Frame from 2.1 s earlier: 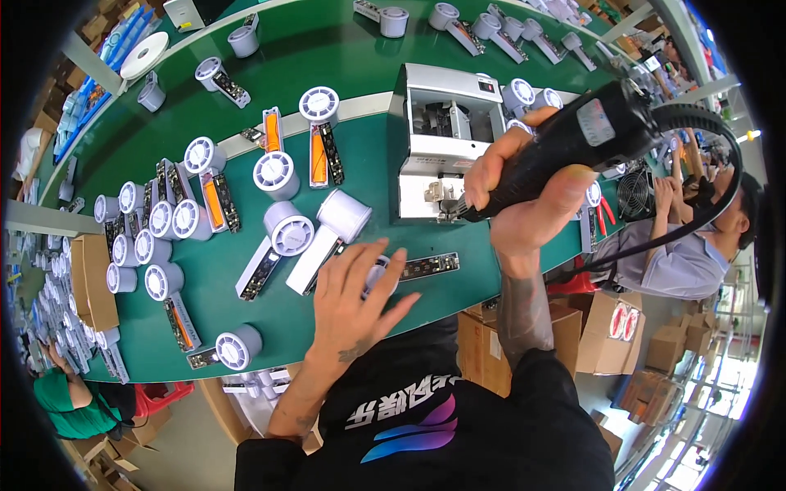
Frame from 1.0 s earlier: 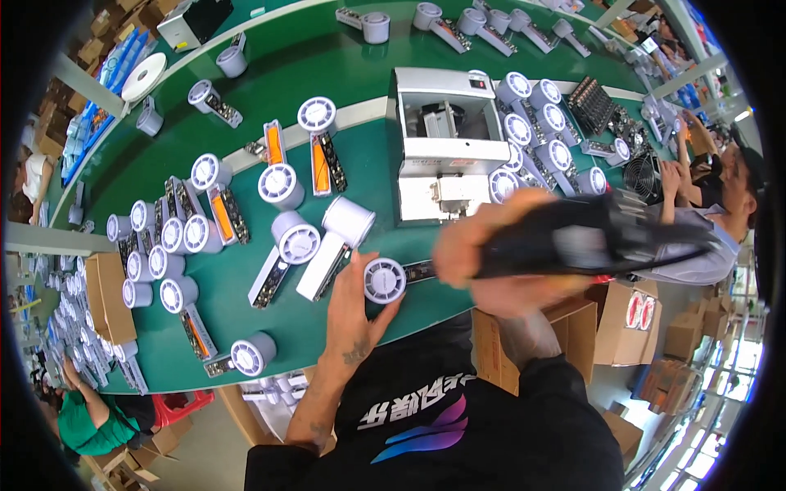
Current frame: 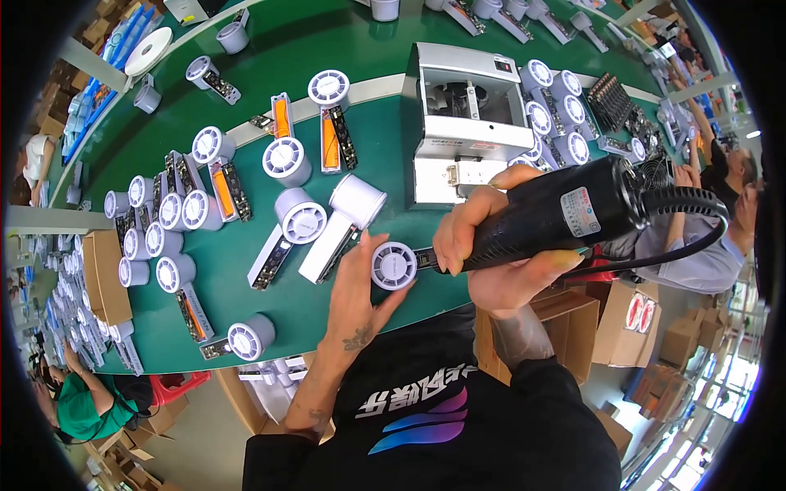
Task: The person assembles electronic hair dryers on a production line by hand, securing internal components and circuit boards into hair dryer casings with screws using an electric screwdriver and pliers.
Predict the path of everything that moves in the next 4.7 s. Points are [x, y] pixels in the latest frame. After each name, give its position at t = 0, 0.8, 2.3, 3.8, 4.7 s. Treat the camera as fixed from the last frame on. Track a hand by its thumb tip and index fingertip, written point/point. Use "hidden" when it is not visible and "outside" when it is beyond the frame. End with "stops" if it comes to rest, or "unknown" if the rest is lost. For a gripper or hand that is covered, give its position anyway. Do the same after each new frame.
black electric screwdriver: [547, 216] [525, 280] [651, 242] [563, 213] [597, 184]
lavender dryer casing with circuit board: [405, 264] [404, 267] [243, 76] stops
lavender dryer casing with circuit board: [210, 77] [210, 77] [199, 199] [396, 260] [394, 259]
left hand: [406, 284]/[365, 227] [407, 287]/[405, 236] [178, 218]/[178, 161] [422, 272]/[415, 249] [422, 273]/[414, 249]
right hand: [580, 273]/[495, 158] [542, 339]/[487, 233] [681, 295]/[655, 168] [592, 260]/[524, 173] [643, 242]/[566, 103]

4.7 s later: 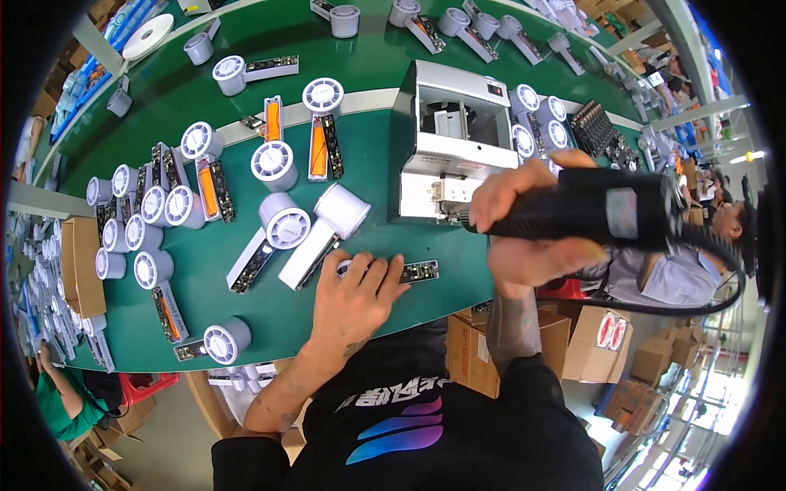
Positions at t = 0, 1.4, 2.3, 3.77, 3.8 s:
black electric screwdriver: [577, 209] [558, 199] [550, 275] [513, 234] [505, 238]
left hand: [400, 286]/[394, 262] [399, 289]/[395, 262] [400, 288]/[396, 263] [376, 299]/[362, 244] [376, 299]/[360, 244]
right hand: [618, 261]/[554, 132] [592, 231]/[530, 155] [563, 327]/[523, 228] [524, 298]/[427, 205] [518, 305]/[427, 209]

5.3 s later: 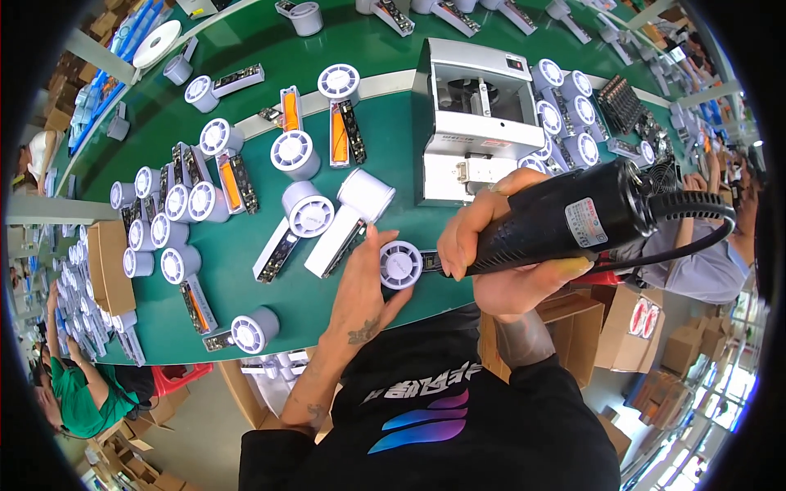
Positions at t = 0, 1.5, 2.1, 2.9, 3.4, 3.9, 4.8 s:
black electric screwdriver: [553, 221] [533, 256] [523, 258] [521, 257] [523, 253] [521, 257] [512, 242]
lavender dryer casing with circuit board: [411, 263] [303, 64] [290, 54] stops
lavender dryer casing with circuit board: [382, 9] [382, 9] [382, 9] [359, 20] [353, 17] [351, 18] [306, 15]
left hand: [407, 284]/[370, 222] [299, 93]/[282, 50] [268, 46]/[264, 41] [357, 24]/[377, 7] [355, 26]/[373, 14] [348, 29]/[365, 23] [300, 28]/[313, 16]
right hand: [602, 277]/[500, 182] [573, 247]/[529, 229] [558, 254]/[512, 232] [549, 261]/[504, 240] [548, 260]/[496, 249] [546, 265]/[492, 253] [538, 243]/[494, 231]

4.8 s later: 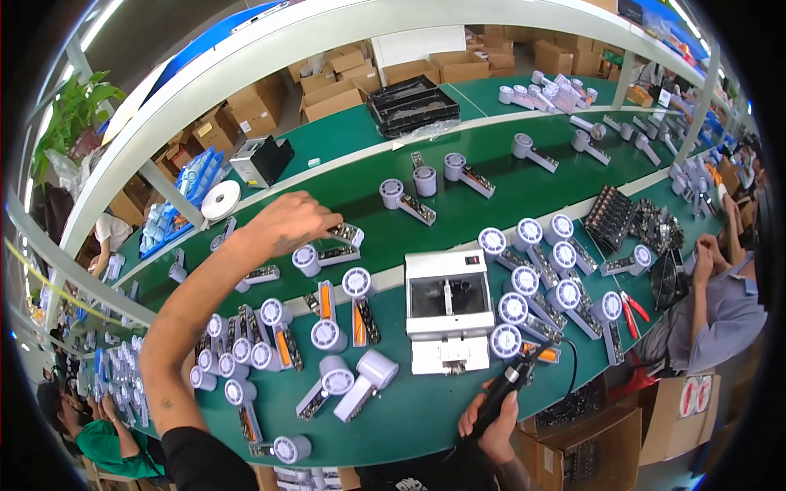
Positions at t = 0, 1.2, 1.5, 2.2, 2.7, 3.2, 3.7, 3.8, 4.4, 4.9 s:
black electric screwdriver: [499, 393] [496, 397] [560, 392] [522, 383] [517, 393] [524, 397] [520, 391] [518, 396] [528, 362] [520, 374]
lavender dryer casing with circuit board: [329, 228] [416, 424] [414, 423] [414, 419] [413, 420] [413, 420] [414, 420] [415, 420] [411, 411] [410, 410]
left hand: [325, 239]/[334, 228] [433, 436]/[435, 419] [428, 434]/[431, 421] [428, 430]/[428, 419] [428, 431]/[428, 418] [428, 431]/[428, 419] [429, 431]/[428, 419] [429, 430]/[428, 418] [415, 427]/[426, 410] [412, 423]/[423, 407]
right hand: [519, 391]/[486, 385] [521, 383]/[484, 383] [598, 398]/[547, 355] [552, 412]/[503, 342] [549, 423]/[501, 359] [556, 428]/[509, 363] [554, 421]/[508, 360] [547, 428]/[503, 367] [567, 416]/[510, 329] [555, 397]/[499, 333]

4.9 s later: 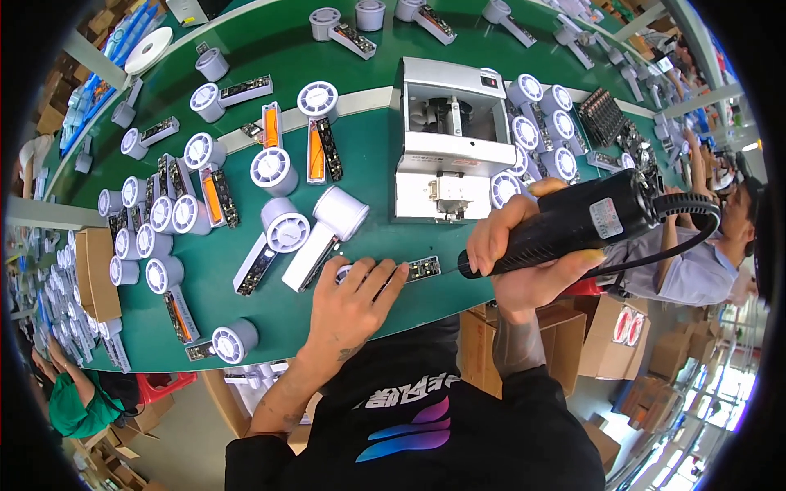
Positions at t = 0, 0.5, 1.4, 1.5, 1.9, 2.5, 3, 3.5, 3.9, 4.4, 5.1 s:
black electric screwdriver: [562, 225] [547, 269] [573, 156] [555, 144] [601, 213] [569, 171] [523, 224] [484, 224] [461, 221] [616, 257] [554, 234]
lavender dryer casing with circuit board: [381, 273] [381, 274] [395, 275] [395, 276] [395, 277] [396, 277] [392, 278] [387, 281] [385, 278] [398, 277] [397, 276]
left hand: [384, 291]/[398, 268] [391, 290]/[399, 271] [411, 287]/[414, 263] [405, 288]/[403, 259] [397, 286]/[391, 248] [395, 284]/[389, 247] [397, 285]/[386, 238] [397, 289]/[390, 248] [398, 283]/[388, 252] [401, 286]/[395, 241] [400, 286]/[397, 241]
right hand: [610, 262]/[530, 169] [568, 324]/[514, 224] [619, 219]/[547, 107] [585, 188]/[519, 110] [646, 269]/[583, 135] [614, 229]/[533, 122] [577, 283]/[480, 161] [507, 288]/[428, 191] [459, 294]/[408, 194] [663, 326]/[633, 183] [609, 292]/[520, 165]

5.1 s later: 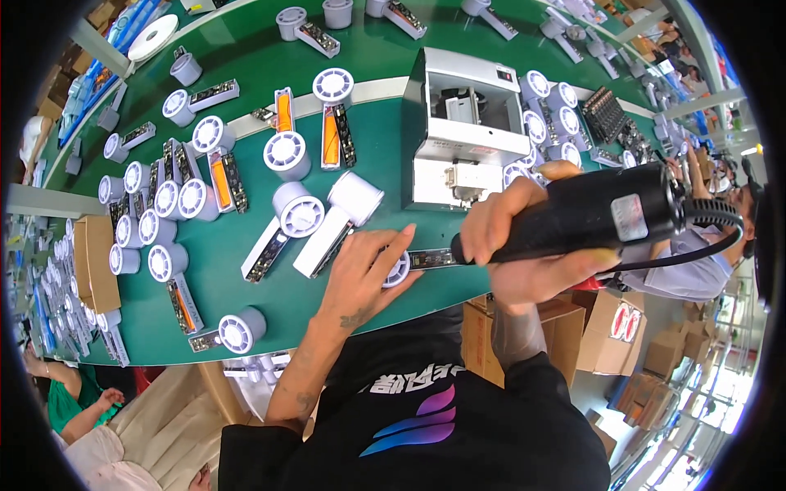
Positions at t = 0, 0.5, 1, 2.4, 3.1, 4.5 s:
black electric screwdriver: [571, 216] [531, 223] [516, 278] [512, 252] [504, 251] [610, 261]
lavender dryer casing with circuit board: [410, 263] [407, 260] [404, 258] [250, 74] stops
lavender dryer casing with circuit board: [303, 29] [303, 29] [303, 29] [288, 37] [293, 17] [397, 268]
right hand: [622, 270]/[538, 152] [578, 268]/[486, 173] [504, 339]/[466, 241] [540, 251]/[504, 229] [540, 239]/[499, 223] [628, 342]/[640, 208]

